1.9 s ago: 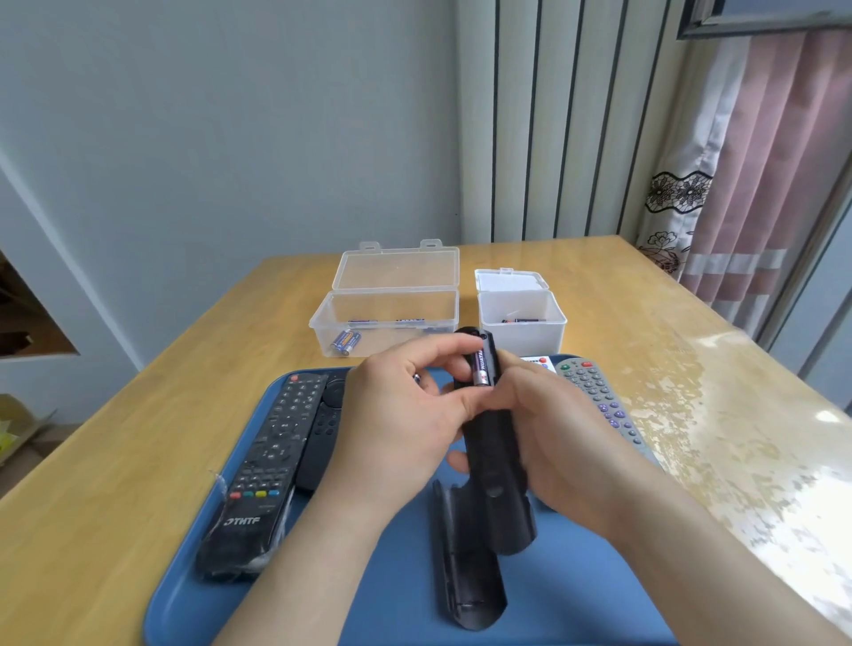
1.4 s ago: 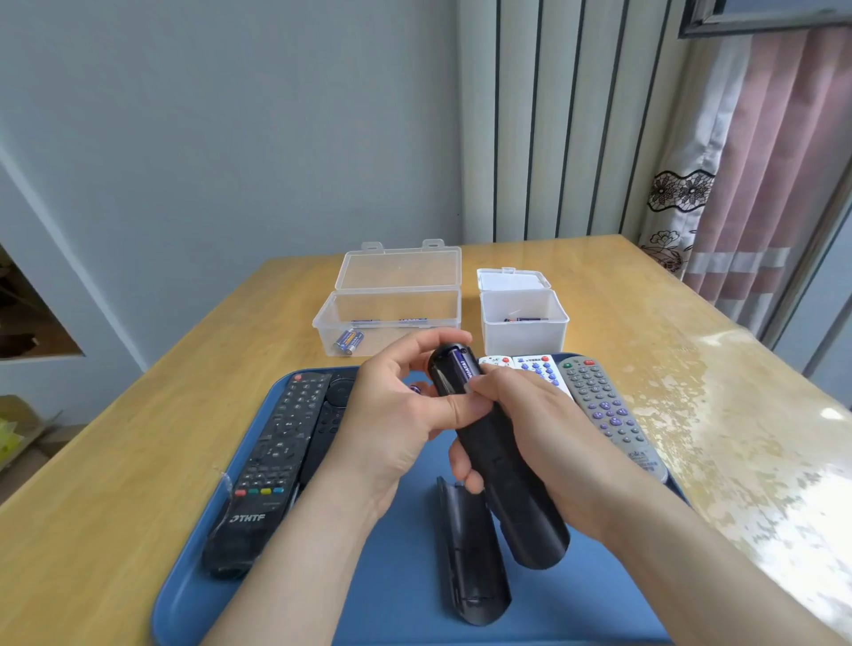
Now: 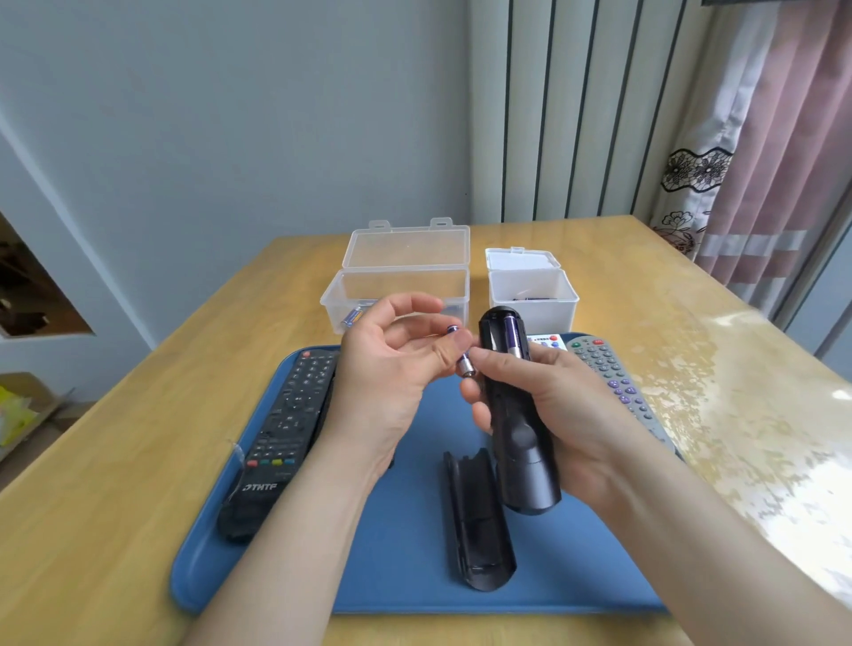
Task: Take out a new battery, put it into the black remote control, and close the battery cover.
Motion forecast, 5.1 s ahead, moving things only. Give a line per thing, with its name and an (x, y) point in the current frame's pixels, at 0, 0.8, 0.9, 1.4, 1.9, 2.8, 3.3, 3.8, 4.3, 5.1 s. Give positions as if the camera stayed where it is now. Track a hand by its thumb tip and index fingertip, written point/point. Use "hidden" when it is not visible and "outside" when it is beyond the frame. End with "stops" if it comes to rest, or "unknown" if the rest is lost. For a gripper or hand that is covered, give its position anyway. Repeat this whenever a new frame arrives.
rounded black remote control: (516, 410) (512, 416) (511, 416) (513, 409) (514, 413) (548, 417) (543, 406) (537, 450) (490, 359) (422, 427)
long curved black battery cover: (479, 519) (479, 519) (479, 519) (479, 519) (479, 519) (441, 511) (476, 367) (451, 431) (381, 379) (377, 393)
purple battery: (513, 334) (490, 336) (486, 339) (492, 327) (491, 326) (520, 351) (516, 331) (495, 386) (423, 329) hidden
purple battery: (461, 353) (467, 336) (466, 342) (474, 335) (479, 333) (508, 355) (506, 334) (484, 393) (419, 341) hidden
left hand: (469, 336)/(444, 309) (450, 307)/(450, 305) (455, 314)/(466, 308) (474, 323)/(474, 291) (471, 312)/(461, 296) (487, 478)/(466, 415) (444, 372)/(504, 337) (491, 358)/(480, 358) (354, 278)/(366, 294) (315, 293)/(341, 313)
right hand: (461, 357)/(459, 352) (491, 320)/(463, 353) (491, 328)/(464, 344) (490, 322)/(453, 325) (480, 344)/(457, 333) (517, 350)/(498, 366) (493, 358)/(476, 351) (462, 442)/(442, 350) (503, 380)/(493, 367) (411, 468)/(429, 424)

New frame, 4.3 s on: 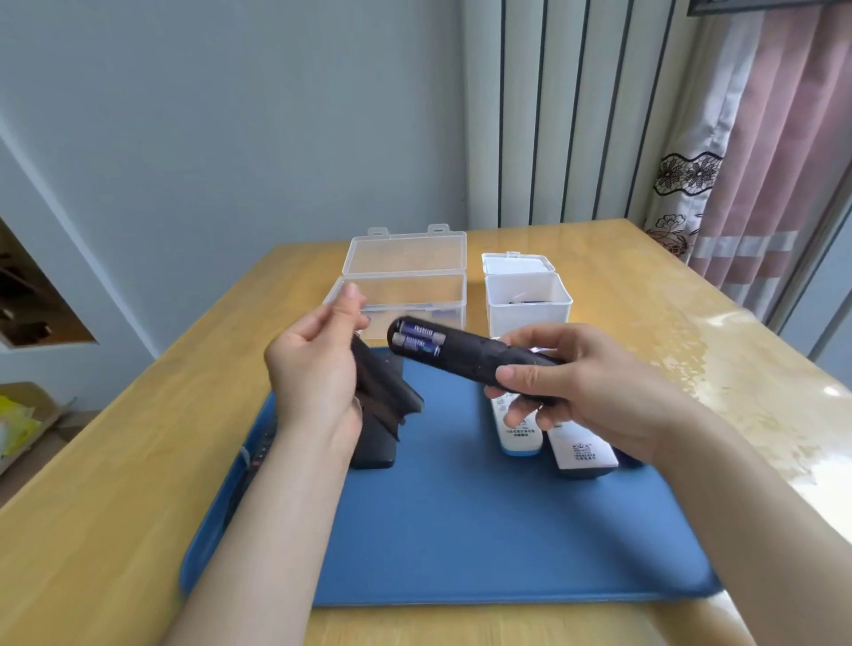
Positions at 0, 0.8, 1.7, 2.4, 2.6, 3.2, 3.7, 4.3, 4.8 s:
rounded black remote control: (486, 360) (417, 427) (505, 318) (543, 338) (541, 339) (549, 359) (541, 359) (501, 363) (463, 401)
long curved black battery cover: (381, 380) (377, 394) (467, 343) (536, 372) (535, 373) (545, 388) (535, 393) hidden hidden
left hand: (354, 284)/(366, 300) (316, 299)/(341, 318) (493, 351)/(477, 325) (554, 430)/(545, 320) (555, 440)/(548, 323) (545, 459)/(559, 343) (532, 482)/(560, 357) (498, 364)/(502, 320) (455, 387)/(439, 334)
right hand: (498, 379)/(489, 368) (410, 466)/(427, 423) (527, 319)/(507, 293) (555, 296)/(531, 301) (551, 296)/(524, 309) (555, 286)/(535, 267) (549, 289)/(534, 271) (501, 316)/(503, 261) (488, 457)/(473, 383)

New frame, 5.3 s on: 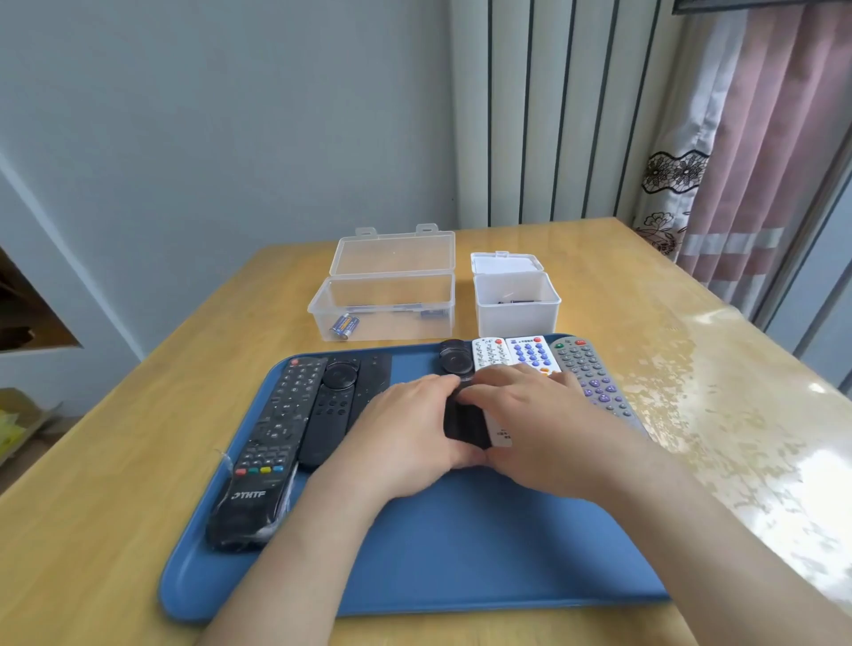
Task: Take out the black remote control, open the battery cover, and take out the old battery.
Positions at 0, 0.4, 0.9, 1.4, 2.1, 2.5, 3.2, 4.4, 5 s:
rounded black remote control: (462, 404) (451, 403) (471, 451) stops
flat black remote control: (373, 381) (376, 399) (393, 350) (451, 334) (499, 314) (497, 314) (532, 311) (476, 316) (462, 331)
short rectangular black battery cover: hidden hidden (388, 398) (464, 391) (487, 370) (479, 364) (451, 332) (480, 537) (480, 537)
purple battery: hidden hidden hidden hidden hidden hidden (539, 335) (494, 374) (483, 379)
purple battery: hidden hidden hidden hidden hidden hidden (522, 332) (478, 371) (471, 385)
left hand: (498, 445)/(475, 401) (422, 412)/(377, 401) (397, 343)/(397, 330) (447, 330)/(455, 328) (510, 404)/(497, 329) (493, 379)/(502, 339) (429, 302)/(458, 299) (479, 376)/(480, 347) (459, 349)/(461, 337)
right hand: (468, 437)/(448, 387) (428, 434)/(427, 402) (453, 358)/(436, 334) (456, 345)/(434, 333) (482, 341)/(466, 308) (492, 309)/(476, 313) (537, 293)/(493, 315) (491, 317)/(453, 348) (479, 329)/(445, 362)

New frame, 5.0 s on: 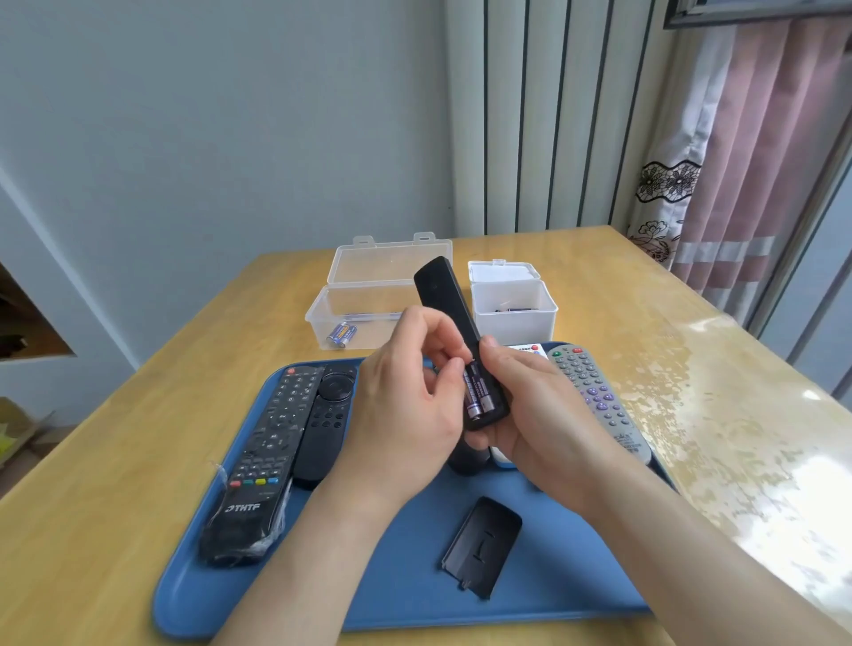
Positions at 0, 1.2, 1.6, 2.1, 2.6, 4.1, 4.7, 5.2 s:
flat black remote control: (462, 340) (462, 317) (478, 314) (455, 307) (499, 396) (486, 408) (458, 312) (428, 317)
purple battery: (482, 388) (494, 378) (503, 363) (498, 347) (500, 324) (459, 340) hidden hidden
purple battery: (470, 393) (475, 365) (487, 362) (488, 355) (516, 325) (511, 362) (502, 330) (442, 368)
left hand: (459, 358)/(461, 345) (472, 368)/(473, 337) (474, 362)/(463, 310) (483, 361)/(448, 274) (545, 373)/(494, 301) (473, 337)/(479, 326) (409, 319)/(410, 332) (424, 319)/(445, 354)
right hand: (478, 338)/(444, 370) (489, 322)/(446, 346) (485, 348)/(452, 322) (494, 351)/(462, 311) (491, 315)/(471, 314) (507, 341)/(479, 324) (505, 328)/(497, 318) (442, 384)/(418, 361)

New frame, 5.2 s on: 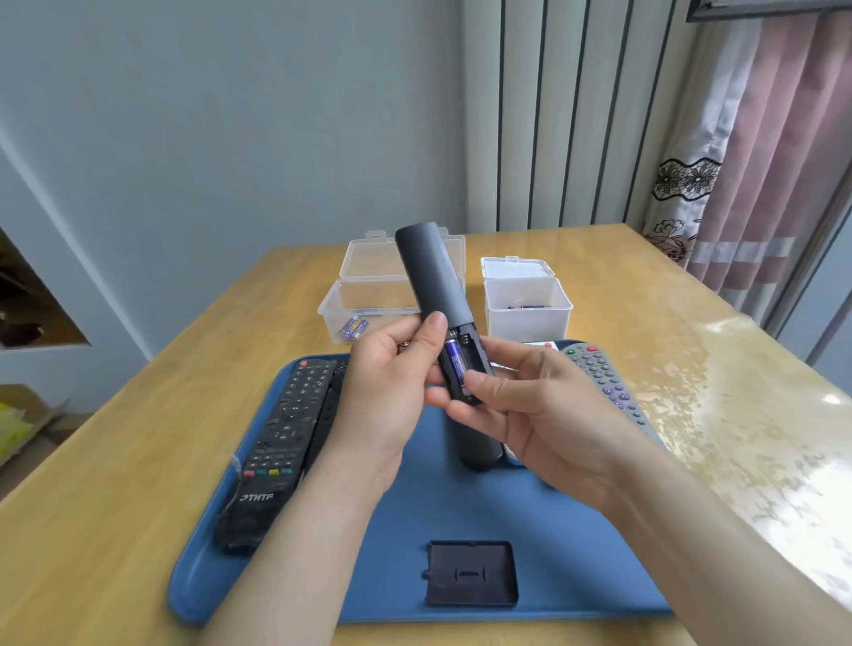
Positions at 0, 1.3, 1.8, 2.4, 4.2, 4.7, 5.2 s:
flat black remote control: (443, 312) (441, 333) (527, 297) (505, 280) (503, 406) stops
purple battery: hidden hidden (445, 376) (396, 343) (437, 370) (450, 378) hidden
purple battery: (457, 364) (464, 394) (504, 341) (452, 314) hidden hidden (463, 354)
left hand: (440, 314)/(459, 350) (421, 282)/(417, 348) (493, 369)/(499, 335) (438, 328)/(450, 313) (505, 336)/(511, 309) (494, 342)/(503, 310) (462, 329)/(463, 316)
right hand: (457, 380)/(432, 356) (456, 387)/(441, 371) (505, 331)/(509, 319) (507, 314)/(529, 234) unknown

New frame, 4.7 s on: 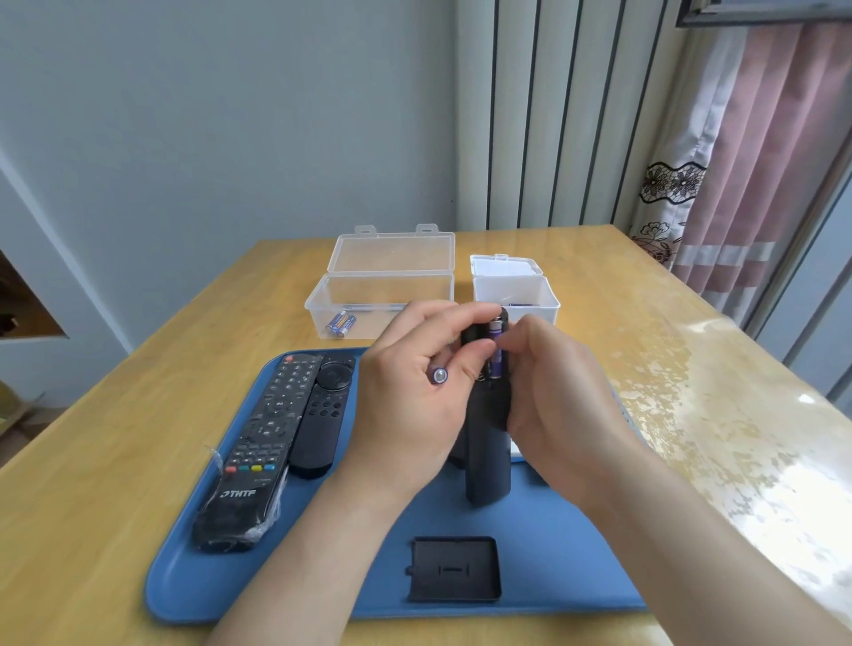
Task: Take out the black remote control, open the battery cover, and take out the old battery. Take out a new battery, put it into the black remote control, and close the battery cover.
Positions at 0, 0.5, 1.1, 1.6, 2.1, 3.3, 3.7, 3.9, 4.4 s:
flat black remote control: (487, 405) (486, 405) (463, 351) (456, 354) (462, 363) (564, 253) (486, 257) (453, 264) (446, 275)
purple battery: hidden (452, 350) (416, 326) (409, 332) (423, 334) hidden hidden hidden hidden
left hand: (482, 338)/(492, 306) (450, 324)/(451, 312) (429, 334)/(417, 295) (424, 337)/(413, 305) (422, 332)/(427, 309) (524, 281)/(535, 284) (365, 272)/(385, 280) (343, 300)/(350, 304) (354, 320)/(353, 314)

